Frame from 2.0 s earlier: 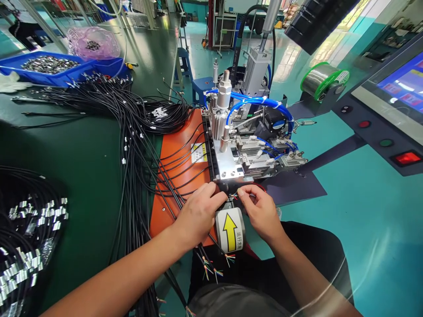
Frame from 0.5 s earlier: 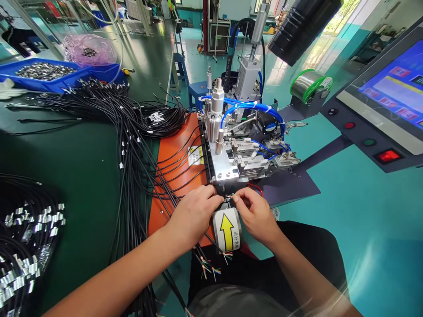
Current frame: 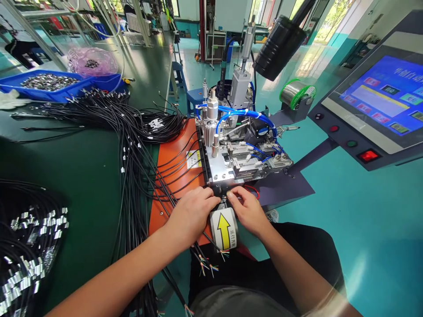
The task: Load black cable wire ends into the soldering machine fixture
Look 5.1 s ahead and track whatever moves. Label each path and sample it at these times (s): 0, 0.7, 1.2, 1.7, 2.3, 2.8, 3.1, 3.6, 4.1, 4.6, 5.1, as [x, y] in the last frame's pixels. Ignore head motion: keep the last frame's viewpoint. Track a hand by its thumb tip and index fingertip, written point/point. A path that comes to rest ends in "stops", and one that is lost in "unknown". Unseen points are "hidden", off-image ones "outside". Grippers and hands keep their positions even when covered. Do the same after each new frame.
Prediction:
black cable with stripped wire ends: [221, 252] [221, 252] [205, 257] [213, 247] [211, 237] [233, 207] [233, 208] [228, 199] stops
left hand: [211, 205]/[220, 206] [209, 203]/[211, 206] [209, 212]/[210, 209] [203, 215]/[211, 208] [208, 214]/[212, 213] [229, 211]/[232, 213] [229, 212]/[230, 212] [225, 206]/[224, 212] stops
right hand: [230, 193]/[230, 199] [230, 191]/[229, 200] [212, 266]/[213, 249] [219, 262]/[219, 251] [223, 247]/[219, 249] [240, 212]/[242, 199] [245, 214]/[245, 203] [241, 210]/[241, 200] [242, 206]/[237, 204] [239, 207]/[233, 208] [245, 195]/[240, 204]

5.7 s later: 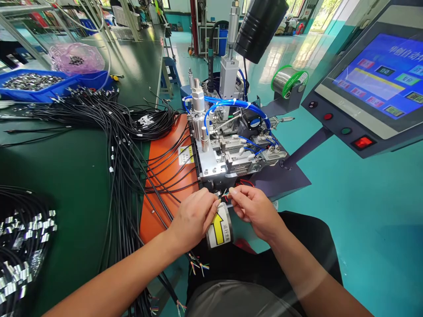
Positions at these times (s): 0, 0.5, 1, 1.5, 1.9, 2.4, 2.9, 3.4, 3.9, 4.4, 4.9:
left hand: [218, 204]/[216, 210] [217, 204]/[215, 209] [216, 203]/[215, 209] [209, 201]/[213, 202] [207, 201]/[214, 198] [206, 201]/[213, 199] [207, 200]/[213, 198] stops
right hand: [232, 188]/[230, 200] [230, 189]/[231, 202] [229, 190]/[231, 200] [226, 188]/[227, 198] [223, 188]/[225, 197] [224, 188]/[224, 196] [224, 188]/[225, 197] [223, 187]/[224, 197] [224, 188]/[224, 196] [225, 188]/[224, 198] [221, 197]/[221, 204]

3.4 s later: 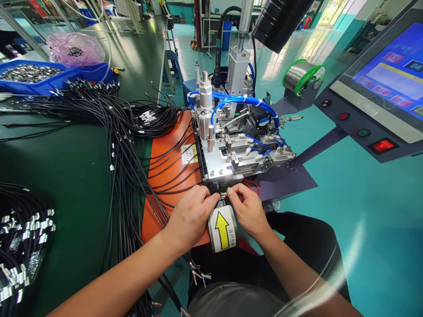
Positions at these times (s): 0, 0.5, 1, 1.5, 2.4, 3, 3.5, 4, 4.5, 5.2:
black cable with stripped wire ends: hidden hidden hidden hidden [200, 277] [200, 277] [200, 277] [196, 260] [226, 210] [226, 251]
left hand: [211, 202]/[218, 200] [213, 201]/[218, 202] [213, 201]/[219, 201] [214, 203]/[219, 202] [213, 202]/[218, 202] [205, 203]/[214, 203] [201, 203]/[206, 207] [196, 230]/[206, 221] [220, 219]/[230, 212] [223, 247]/[221, 254]
right hand: [229, 190]/[229, 199] [229, 190]/[230, 199] [230, 190]/[229, 200] [226, 200]/[226, 207] [232, 192]/[230, 198] [229, 190]/[227, 197] [229, 188]/[228, 199] [183, 267]/[184, 271] [219, 228]/[226, 242] [247, 212]/[249, 221]

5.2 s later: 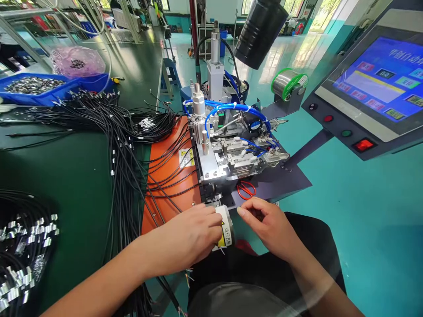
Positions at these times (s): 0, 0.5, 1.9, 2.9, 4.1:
black cable with stripped wire ends: [220, 247] [223, 201] stops
left hand: [218, 243]/[216, 250] [219, 205]/[221, 204] [217, 203]/[219, 207] stops
right hand: [241, 210]/[243, 219] [242, 207]/[238, 206] [230, 202]/[226, 202] [235, 196]/[227, 199] [229, 195]/[232, 207]

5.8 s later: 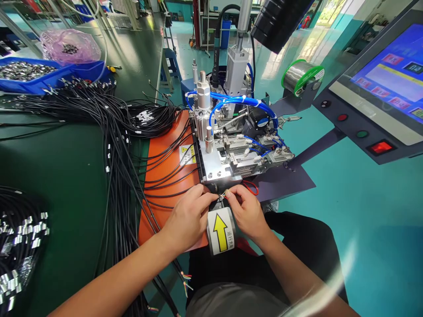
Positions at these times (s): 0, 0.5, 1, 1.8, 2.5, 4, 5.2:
left hand: [207, 203]/[219, 202] [209, 203]/[219, 202] [208, 204]/[218, 201] [211, 207]/[219, 203] [212, 207]/[220, 204] [199, 223]/[207, 210] [219, 216]/[228, 208]
right hand: [228, 193]/[227, 200] [229, 193]/[227, 199] [229, 193]/[228, 201] [228, 192]/[227, 200] [229, 197]/[229, 203] [225, 219]/[221, 227] [226, 222]/[222, 232]

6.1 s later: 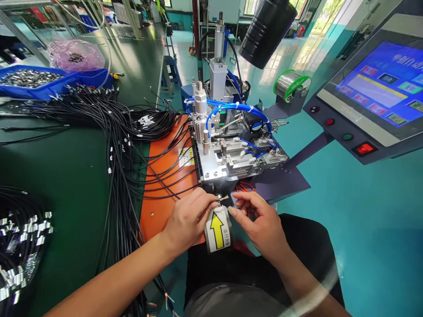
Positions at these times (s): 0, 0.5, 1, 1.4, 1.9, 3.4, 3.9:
right hand: [233, 210]/[233, 198] [230, 202]/[228, 198] [226, 201]/[226, 200] [218, 206]/[220, 201] [233, 200]/[229, 200] [227, 202]/[226, 206] [228, 202]/[226, 207]

